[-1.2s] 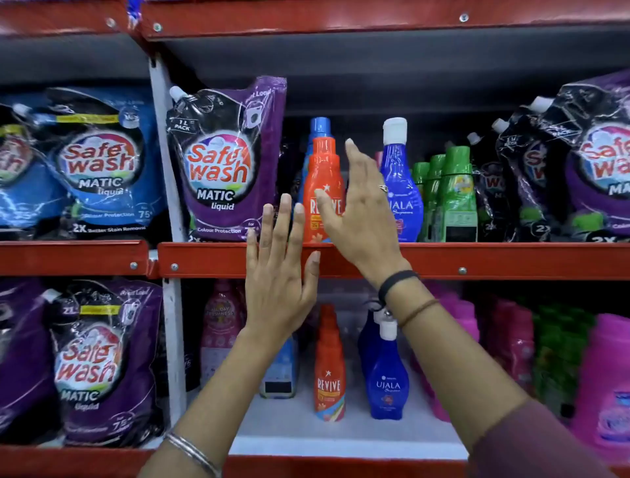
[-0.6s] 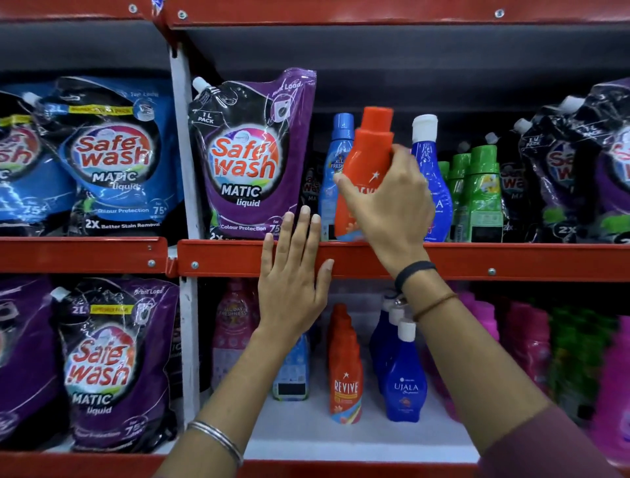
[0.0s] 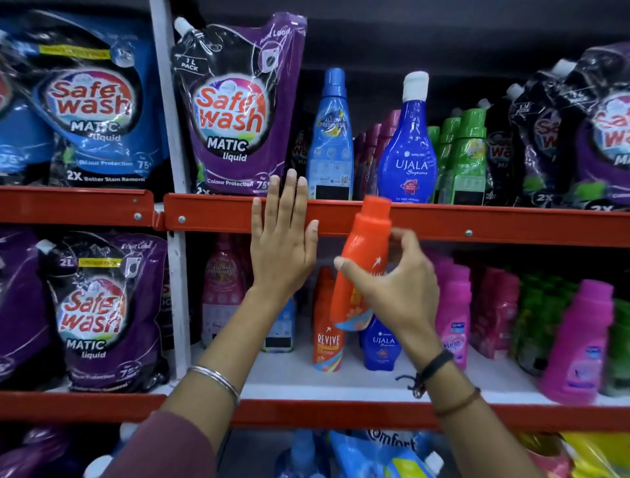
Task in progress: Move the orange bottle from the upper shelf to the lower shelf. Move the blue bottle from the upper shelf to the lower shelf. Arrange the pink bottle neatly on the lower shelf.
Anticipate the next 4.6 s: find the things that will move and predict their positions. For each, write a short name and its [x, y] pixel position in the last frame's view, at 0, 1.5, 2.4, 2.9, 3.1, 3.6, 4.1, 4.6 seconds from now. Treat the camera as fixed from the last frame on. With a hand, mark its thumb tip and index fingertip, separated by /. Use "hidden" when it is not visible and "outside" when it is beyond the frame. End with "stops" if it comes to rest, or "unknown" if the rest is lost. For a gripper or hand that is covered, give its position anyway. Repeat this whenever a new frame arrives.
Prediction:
orange Revive bottle: [361, 264] [333, 347] stops
blue Ujala bottle with white cap: [408, 146] [408, 146] [478, 122] [425, 279] [404, 319] [391, 343] stops
left hand: [311, 217]/[297, 177] [356, 215]/[339, 174] [361, 215]/[344, 174] [359, 216]/[344, 174] [356, 218]/[344, 175] [356, 217]/[344, 175] [369, 217]/[357, 173] [402, 217]/[388, 176]
right hand: [336, 256]/[378, 233] [405, 169]/[445, 154] [418, 151]/[495, 128] [388, 306]/[442, 275] [375, 337]/[420, 310] [366, 364]/[407, 337] [419, 343]/[456, 333] [560, 333]/[623, 331]

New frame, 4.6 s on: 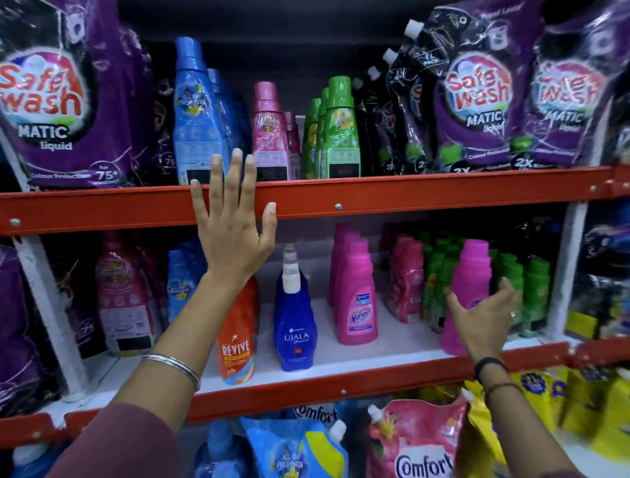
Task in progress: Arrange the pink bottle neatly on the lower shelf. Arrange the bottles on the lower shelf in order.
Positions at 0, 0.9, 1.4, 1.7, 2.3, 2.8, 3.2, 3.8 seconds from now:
pink Vanish bottle: [469, 296] [380, 289] [359, 305] [359, 306] [365, 307] stops
left hand: [269, 197]/[246, 155] [268, 198]/[244, 154] [269, 199]/[247, 157] [269, 202]/[250, 161] [351, 323]/[346, 299] [350, 315]/[348, 299] [349, 318]/[353, 299] [281, 333]/[280, 310]
right hand: [449, 293]/[499, 284] [358, 294]/[401, 281] [339, 309]/[382, 302] [342, 306]/[387, 302] [403, 308]/[390, 303] [409, 311]/[383, 309] [411, 314]/[385, 311] [354, 339]/[334, 325]

